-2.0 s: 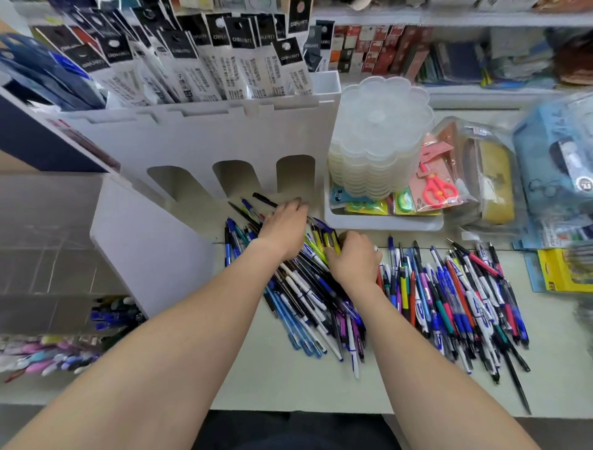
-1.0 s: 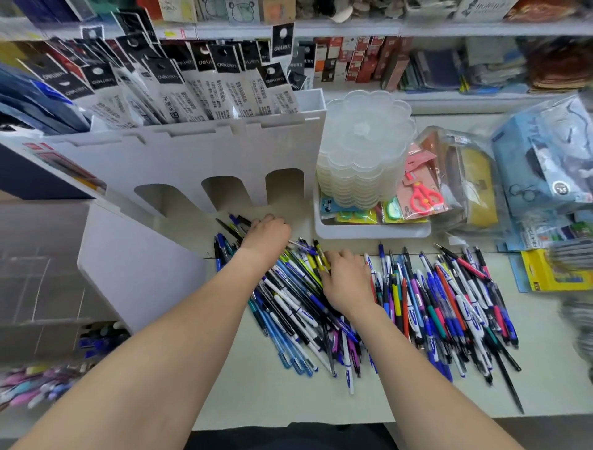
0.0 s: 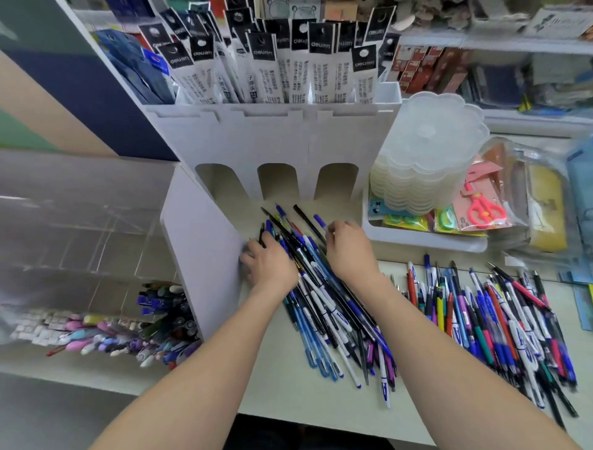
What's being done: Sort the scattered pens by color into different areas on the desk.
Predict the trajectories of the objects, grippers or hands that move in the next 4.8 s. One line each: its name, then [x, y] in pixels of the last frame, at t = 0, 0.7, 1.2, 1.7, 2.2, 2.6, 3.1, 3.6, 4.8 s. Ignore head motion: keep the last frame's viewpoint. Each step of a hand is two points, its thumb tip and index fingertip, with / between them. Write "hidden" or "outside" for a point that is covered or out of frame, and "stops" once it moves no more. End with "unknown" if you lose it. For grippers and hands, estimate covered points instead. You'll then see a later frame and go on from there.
pile of assorted pens: [324, 306] [324, 316] [327, 322] [338, 326] [356, 322] [358, 324] [355, 322] [357, 324] [334, 322]
bunch of dark blue and black pens: [298, 243] [289, 229] [289, 228] [331, 212] [420, 202] [396, 262] [365, 290] hidden hidden
left hand: [282, 266]/[265, 238] [280, 256]/[281, 243] [282, 255]/[296, 225] [287, 283]/[287, 256] [330, 288]/[314, 257] [333, 300]/[319, 267] [348, 306]/[333, 280] [342, 299]/[337, 283] [303, 260]/[293, 233]
right hand: [331, 233]/[331, 236] [282, 233]/[302, 225] [281, 240]/[291, 228] [320, 221]/[329, 220] [398, 197]/[404, 199] [388, 278]/[402, 269] [369, 302]/[384, 283] [377, 317]/[388, 308] [344, 254]/[343, 247]

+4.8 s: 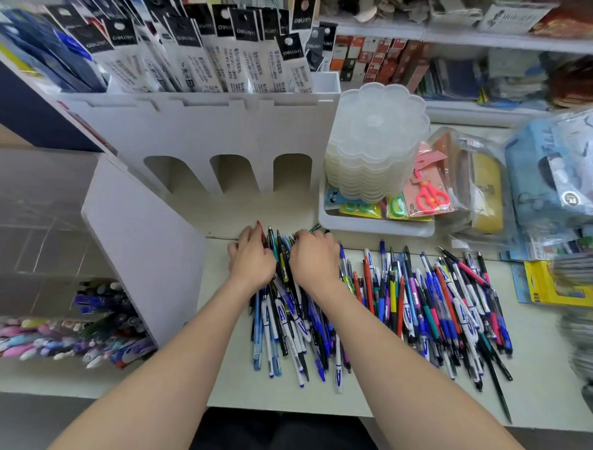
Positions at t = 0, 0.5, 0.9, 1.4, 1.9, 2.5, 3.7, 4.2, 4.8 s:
pile of assorted pens: [295, 311] [302, 308] [315, 306] [324, 306] [312, 307] [311, 303] [310, 298] [306, 294] [308, 293]
teal and black pen: [247, 309] [247, 309] [247, 309] [247, 309] [255, 292] [261, 298] [258, 300] [250, 288] [259, 281]
red pen: [258, 229] [272, 236] stops
left hand: [262, 251]/[253, 225] [272, 281]/[275, 243] [310, 277]/[254, 262] [324, 290]/[284, 263] [278, 322]/[245, 295] [274, 326]/[255, 295] [281, 347]/[265, 303] [277, 333]/[257, 293] [296, 301]/[262, 293]
right hand: [302, 244]/[302, 237] [327, 260]/[324, 241] [356, 306]/[369, 286] [353, 319]/[362, 299] [328, 359]/[349, 375] [336, 337]/[341, 345] [289, 380]/[303, 364] [293, 311]/[299, 305] [324, 312]/[339, 297]

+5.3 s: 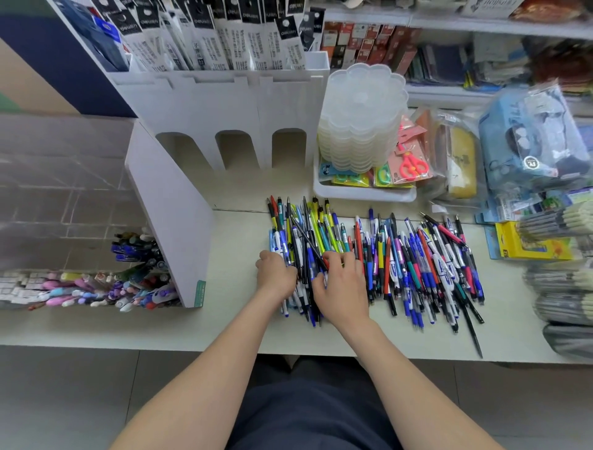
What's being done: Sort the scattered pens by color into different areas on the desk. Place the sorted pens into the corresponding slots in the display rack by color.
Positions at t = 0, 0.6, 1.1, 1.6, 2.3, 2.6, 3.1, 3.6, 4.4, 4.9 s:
bunch of blue, white and black pens: [283, 267] [293, 251] [309, 271] [282, 291] [233, 329] [127, 314] outside outside outside outside
white pen with blue cap: hidden hidden hidden hidden [242, 332] [196, 279] outside outside outside hidden
royal blue pen: hidden hidden hidden hidden hidden [148, 270] outside [0, 223] outside outside
light blue pens: hidden [290, 234] [281, 250] [271, 271] [237, 307] [130, 288] outside outside outside outside
left hand: [288, 268]/[273, 264] [300, 263]/[308, 245] [331, 284]/[333, 279] [312, 259]/[307, 274] [272, 321]/[262, 322] [166, 300]/[152, 310] [7, 261]/[40, 266] [6, 259]/[28, 241] outside outside
right hand: [323, 276]/[327, 260] [285, 256]/[310, 219] [320, 239]/[316, 232] [294, 306]/[312, 289] [257, 297]/[264, 288] [240, 260]/[251, 258] outside [13, 239]/[5, 256] outside outside

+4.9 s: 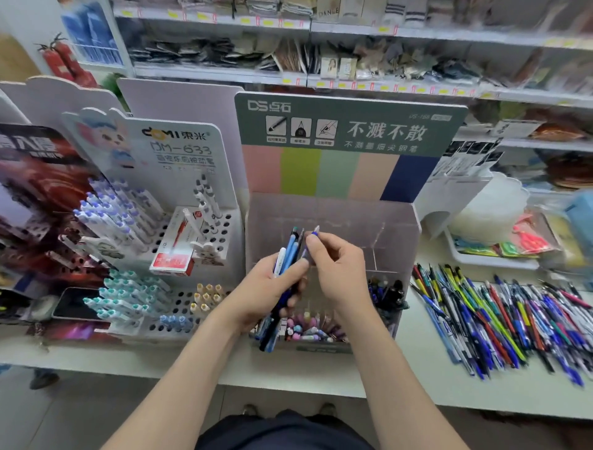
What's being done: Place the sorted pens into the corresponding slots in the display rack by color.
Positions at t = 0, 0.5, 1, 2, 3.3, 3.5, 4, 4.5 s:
bunch of blue, white and black pens: [283, 283] [276, 281] [268, 278] [298, 286] [285, 293] [275, 295] [242, 297] [252, 279]
royal blue pen: [309, 246] [345, 230] hidden hidden hidden hidden hidden hidden
black pen: hidden [284, 272] [278, 273] [348, 261] hidden hidden hidden hidden
teal and black pen: [291, 246] [279, 242] [269, 241] [306, 252] [309, 264] [301, 267] [296, 271] [283, 202]
light blue pens: [282, 283] [275, 281] [264, 282] [295, 293] [287, 301] [277, 301] [244, 294] [255, 278]
white pen with blue clip: [279, 264] [271, 258] [256, 264] [297, 264] [279, 271] [269, 271] [235, 279] [242, 263]
left hand: [308, 262]/[303, 273] [290, 260]/[298, 259] [280, 260]/[284, 248] [319, 264]/[314, 267] [302, 263]/[310, 267] [289, 262]/[301, 270] [250, 253]/[256, 263] [253, 251]/[257, 252]
right hand: [312, 237]/[305, 238] [349, 232]/[339, 216] [312, 255]/[311, 248] [371, 232]/[360, 241] [317, 251]/[308, 249] [312, 254]/[302, 247] [307, 267]/[305, 256] [290, 201]/[293, 188]

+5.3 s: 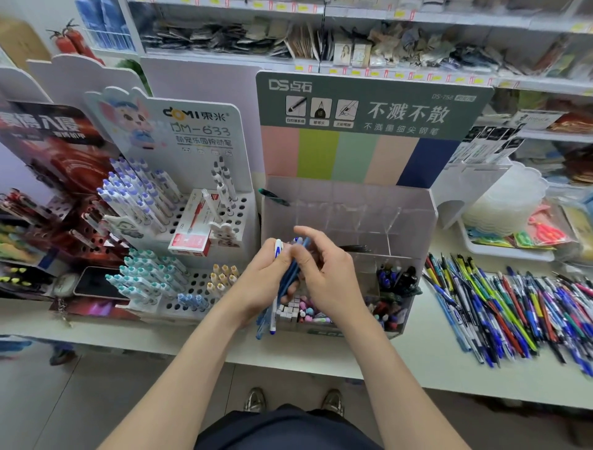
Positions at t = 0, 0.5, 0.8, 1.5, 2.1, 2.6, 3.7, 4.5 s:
light blue pens: [284, 286] [290, 284] [292, 275] [283, 282] [288, 283] stops
white pen with blue clip: [275, 283] [251, 281] [235, 263] [269, 234] [288, 238] [290, 239] [301, 223] [288, 242]
left hand: [292, 244]/[294, 256] [262, 253]/[262, 263] [246, 240]/[250, 254] [267, 232]/[270, 219] [282, 239]/[285, 224] [305, 265]/[304, 263] [259, 228]/[254, 220] [419, 319]/[420, 320]
right hand: [298, 245]/[296, 230] [306, 257]/[309, 254] [305, 262]/[310, 255] [291, 284]/[290, 276] [309, 246]/[308, 225] [340, 262]/[328, 249] [324, 208]/[327, 210] [449, 283]/[428, 277]

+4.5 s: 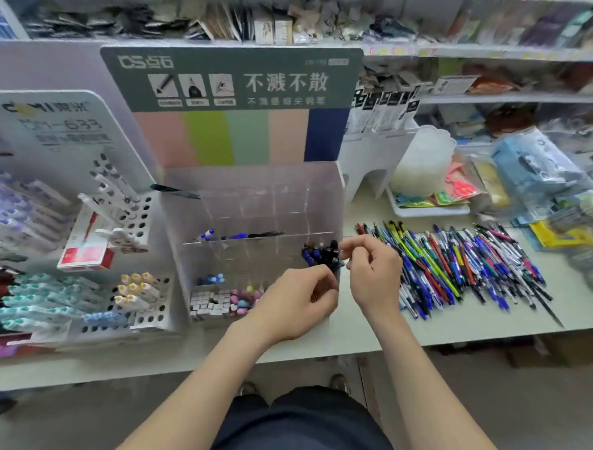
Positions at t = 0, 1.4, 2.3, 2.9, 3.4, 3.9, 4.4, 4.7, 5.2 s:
pile of assorted pens: [412, 267] [409, 266] [417, 267] [421, 279] [428, 273] [427, 288] stops
bunch of lime, teal and white pens: hidden [384, 249] [394, 236] [432, 222] [468, 216] [473, 217] [451, 233] [457, 228] [456, 238]
left hand: [334, 292]/[335, 292] [355, 258]/[353, 247] [363, 265]/[367, 265] [403, 279]/[395, 262] [402, 279]/[398, 262] [444, 239]/[445, 227] [466, 243]/[453, 263] [472, 246]/[467, 254] [472, 254]/[461, 255]
right hand: [361, 251]/[340, 248] [367, 253]/[383, 240] [383, 235]/[391, 233] [428, 213]/[428, 214] [475, 201]/[473, 202] [469, 207]/[465, 210] [456, 219]/[434, 221] [467, 215]/[436, 219] [484, 211]/[467, 215]

